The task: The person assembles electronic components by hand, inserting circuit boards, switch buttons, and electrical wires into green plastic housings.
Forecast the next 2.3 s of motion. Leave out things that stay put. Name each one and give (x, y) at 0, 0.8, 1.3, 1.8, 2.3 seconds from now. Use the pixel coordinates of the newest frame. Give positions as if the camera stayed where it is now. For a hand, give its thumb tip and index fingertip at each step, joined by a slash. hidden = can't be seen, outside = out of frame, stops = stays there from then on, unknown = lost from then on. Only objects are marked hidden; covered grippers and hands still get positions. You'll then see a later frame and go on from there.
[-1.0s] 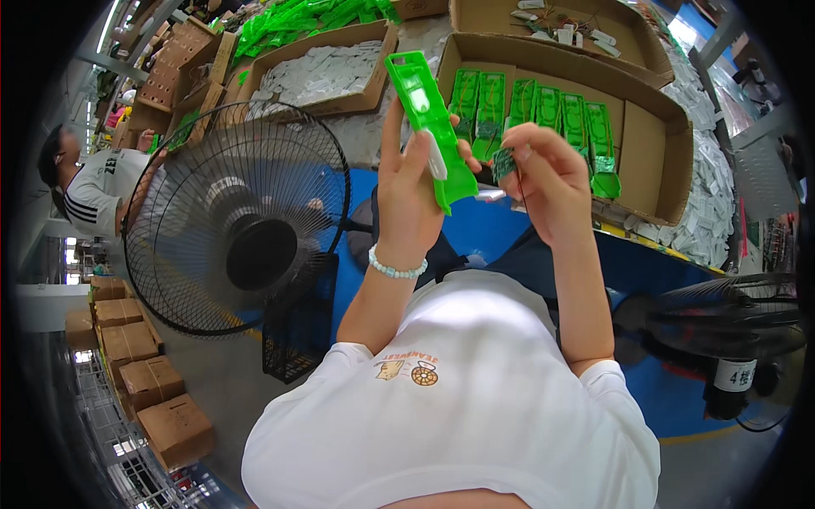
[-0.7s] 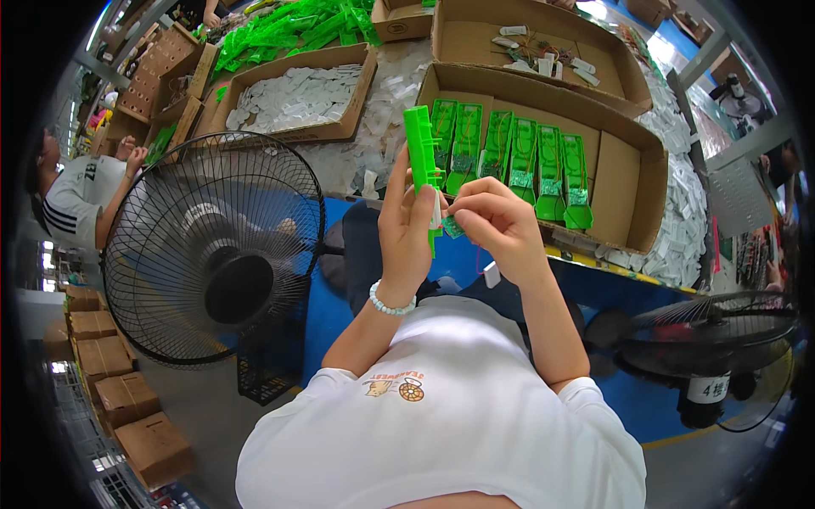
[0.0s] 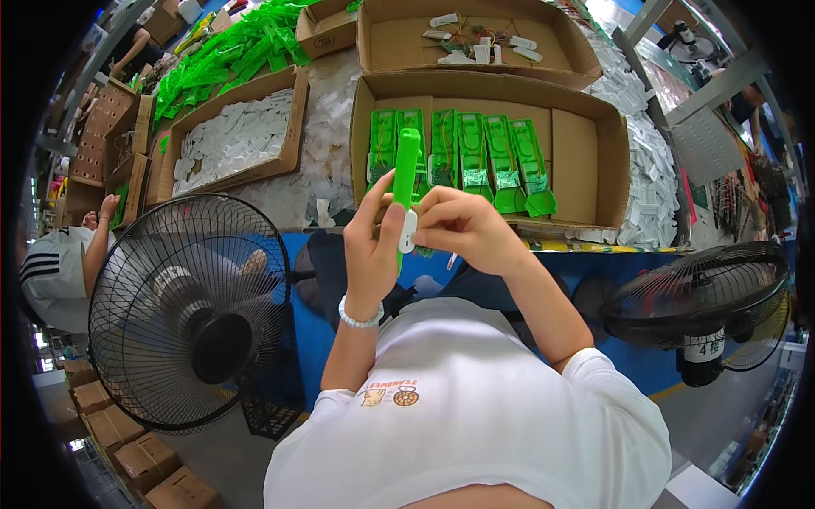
green plastic housing: (405, 188) (389, 167) (406, 182) (418, 149) (422, 159)
small green circuit board with wires and battery: (424, 249) (455, 226) (588, 143) (518, 187) (415, 217)
white oblong plastic piece: (407, 230) (442, 202) (485, 194) (535, 186) (589, 179)
left hand: (399, 203)/(389, 174) (390, 181)/(384, 152) (389, 184)/(413, 172) (386, 148)/(431, 138) (385, 182)/(403, 152)
right hand: (421, 238)/(420, 233) (456, 206)/(454, 202) (597, 148)/(596, 139) (547, 182)/(542, 167) (447, 209)/(444, 190)

